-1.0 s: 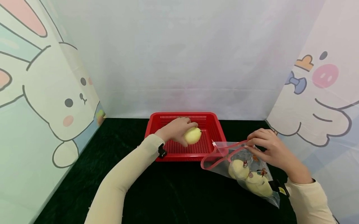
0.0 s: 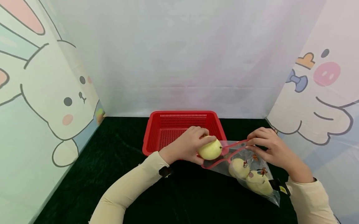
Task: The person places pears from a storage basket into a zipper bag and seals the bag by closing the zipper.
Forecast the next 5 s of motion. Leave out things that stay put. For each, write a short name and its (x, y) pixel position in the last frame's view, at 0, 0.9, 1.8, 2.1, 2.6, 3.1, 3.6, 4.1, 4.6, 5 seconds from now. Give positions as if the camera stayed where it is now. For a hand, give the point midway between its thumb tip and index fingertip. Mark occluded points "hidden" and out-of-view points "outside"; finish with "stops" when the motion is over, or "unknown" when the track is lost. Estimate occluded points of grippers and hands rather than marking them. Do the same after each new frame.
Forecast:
pale yellow pear: (210, 148) (222, 159) (225, 168) (225, 168) (225, 168) (225, 168) (225, 168) (229, 167) (232, 167) (236, 168)
clear bag with red zipper: (246, 167) (246, 168) (247, 167) (246, 167) (246, 167) (245, 167) (246, 168) (247, 165) (247, 161) (250, 161)
left hand: (211, 152) (226, 165) (222, 168) (218, 167) (213, 171) (207, 173) (206, 171) (217, 163) (226, 150) (235, 144)
right hand: (250, 151) (248, 154) (251, 152) (252, 151) (252, 151) (252, 152) (252, 152) (265, 143) (275, 137) (279, 136)

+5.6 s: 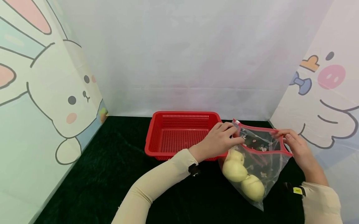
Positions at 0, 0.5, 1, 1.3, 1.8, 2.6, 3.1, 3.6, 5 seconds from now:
pale yellow pear: (234, 171) (234, 171) (234, 172) (234, 172) (233, 172) (233, 173) (235, 173) (251, 177) (257, 169)
clear bag with red zipper: (254, 162) (254, 162) (253, 162) (252, 162) (252, 162) (252, 162) (254, 162) (263, 160) (257, 154)
left hand: (243, 143) (244, 144) (244, 144) (245, 145) (241, 142) (227, 123) (227, 124) (228, 130) (231, 137)
right hand: (284, 136) (287, 137) (289, 151) (285, 153) (283, 157) (286, 161) (293, 156) (314, 144) (305, 121)

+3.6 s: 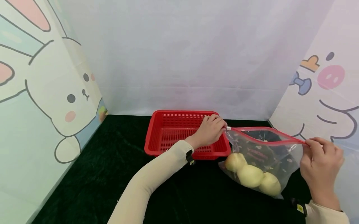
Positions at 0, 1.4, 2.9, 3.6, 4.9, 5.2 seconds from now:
pale yellow pear: (250, 176) (256, 169) (256, 171) stops
clear bag with red zipper: (262, 160) (256, 154) (257, 155) (256, 156) stops
left hand: (228, 130) (231, 137) (234, 138) (234, 139) (230, 142) (230, 143)
right hand: (313, 144) (304, 121) (246, 139) (238, 140) (255, 141) (262, 140)

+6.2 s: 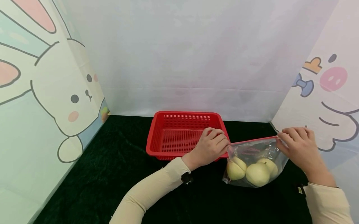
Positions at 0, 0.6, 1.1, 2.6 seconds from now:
pale yellow pear: (258, 175) (257, 175) (257, 177) (261, 183)
left hand: (230, 145) (230, 146) (230, 147) (227, 135)
right hand: (282, 138) (293, 137) (302, 138) (301, 129)

